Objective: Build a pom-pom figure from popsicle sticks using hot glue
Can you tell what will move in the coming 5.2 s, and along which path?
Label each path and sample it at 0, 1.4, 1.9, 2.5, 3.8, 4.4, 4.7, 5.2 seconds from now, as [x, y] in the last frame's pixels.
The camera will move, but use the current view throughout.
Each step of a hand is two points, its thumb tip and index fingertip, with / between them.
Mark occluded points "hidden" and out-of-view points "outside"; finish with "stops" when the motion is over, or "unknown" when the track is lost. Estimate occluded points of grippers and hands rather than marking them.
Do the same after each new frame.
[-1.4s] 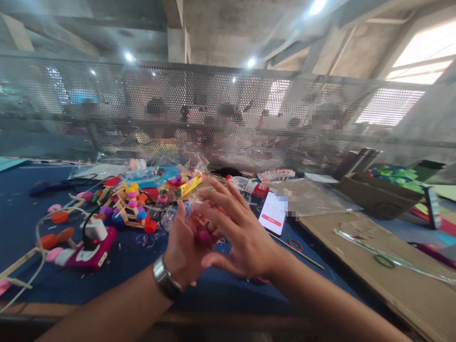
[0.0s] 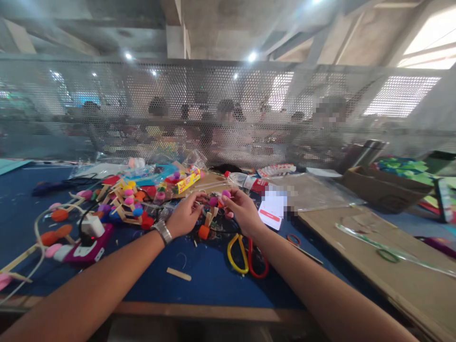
popsicle-stick frame with pom-poms: [212, 208] [206, 199] [204, 200] [205, 198] [206, 193] [205, 198] [208, 194] [202, 195]

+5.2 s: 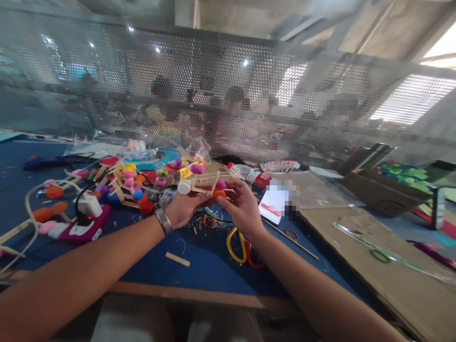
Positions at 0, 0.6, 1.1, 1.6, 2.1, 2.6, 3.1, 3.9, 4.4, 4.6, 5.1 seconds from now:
popsicle-stick frame with pom-poms: [204, 183] [200, 179] [200, 180] [201, 179] [201, 181] [202, 181] [203, 182] [205, 191] [206, 192] [207, 193] [205, 189]
left hand: [215, 193]/[214, 187] [209, 186]/[205, 185] [209, 185]/[208, 184] [210, 186]/[208, 183] [211, 187]/[209, 184] [211, 188]/[209, 186] [213, 190]/[211, 188] [222, 201]/[219, 195] [223, 203]/[219, 198] [222, 202]/[219, 197] [216, 195]/[215, 191]
right hand: [216, 197]/[225, 186] [215, 200]/[218, 186] [217, 200]/[221, 189] [215, 200]/[217, 185] [217, 201]/[215, 186] [215, 202]/[213, 185] [216, 201]/[213, 190] [220, 197]/[217, 192] [220, 199]/[217, 192] [219, 200]/[217, 192] [214, 207]/[211, 191]

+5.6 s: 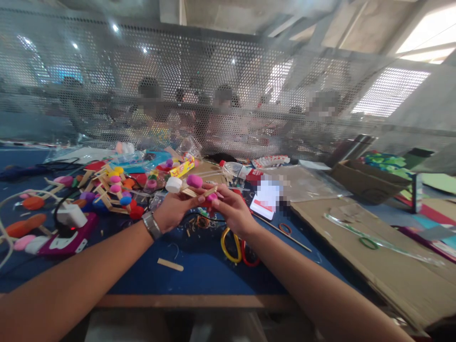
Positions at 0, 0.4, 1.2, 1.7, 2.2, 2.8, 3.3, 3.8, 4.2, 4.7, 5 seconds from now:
left hand: [208, 198]/[208, 195] [215, 204]/[213, 202] [214, 204]/[212, 200] [211, 202]/[206, 197] [211, 200]/[206, 197] [209, 200]/[204, 195] [211, 202]/[205, 199] [209, 199]/[205, 195] stops
right hand: [209, 201]/[204, 190] [214, 203]/[205, 191] [211, 203]/[208, 195] [209, 200]/[207, 201] [209, 199]/[209, 201] [209, 197]/[216, 207] [211, 198]/[219, 211] [213, 194]/[224, 208] [209, 205]/[225, 209] [205, 201]/[212, 203] [205, 201]/[212, 202]

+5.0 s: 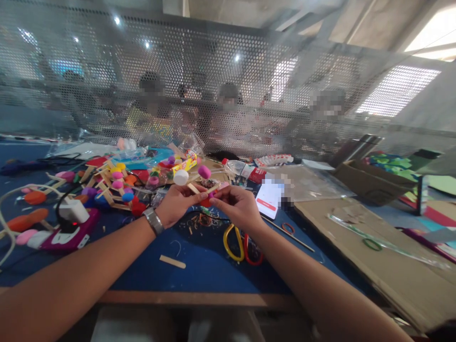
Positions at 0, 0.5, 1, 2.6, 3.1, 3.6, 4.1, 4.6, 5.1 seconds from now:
right hand: [208, 199]/[214, 200] [215, 189]/[236, 203] [208, 199]/[215, 197] unknown

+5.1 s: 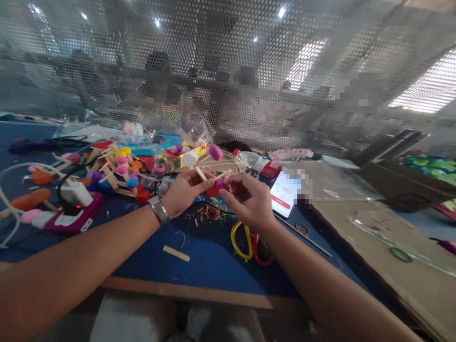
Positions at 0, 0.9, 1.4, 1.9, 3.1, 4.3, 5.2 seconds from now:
popsicle-stick frame with pom-poms: [209, 172] [208, 176] [205, 170] [208, 173] [210, 173] [210, 182] [217, 170]
left hand: [220, 183]/[214, 181] [221, 185]/[216, 182] [218, 182]/[211, 179] [216, 181]/[213, 182] [214, 180]/[215, 182] [221, 193]/[218, 188] [205, 169]/[198, 163]
right hand: [220, 190]/[224, 188] [219, 187]/[222, 188] [219, 188]/[221, 188] [221, 189]/[222, 192] [225, 191]/[221, 189] [221, 192]/[221, 183] [226, 180]/[228, 169]

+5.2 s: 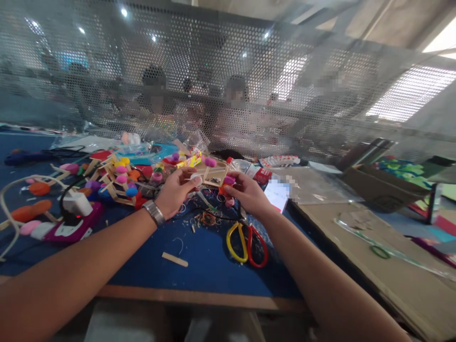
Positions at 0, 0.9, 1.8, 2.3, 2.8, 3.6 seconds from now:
popsicle-stick frame with pom-poms: [213, 178] [211, 192] stops
left hand: [202, 177]/[196, 172] [198, 197]/[200, 194] [202, 202]/[202, 191] [204, 195]/[203, 192] [202, 198]/[202, 196] [203, 199]/[202, 182]
right hand: [222, 187]/[223, 177] [229, 201]/[217, 186] [211, 215]/[204, 216] [204, 219]/[202, 221] [204, 215]/[206, 219] [294, 232]/[286, 234]

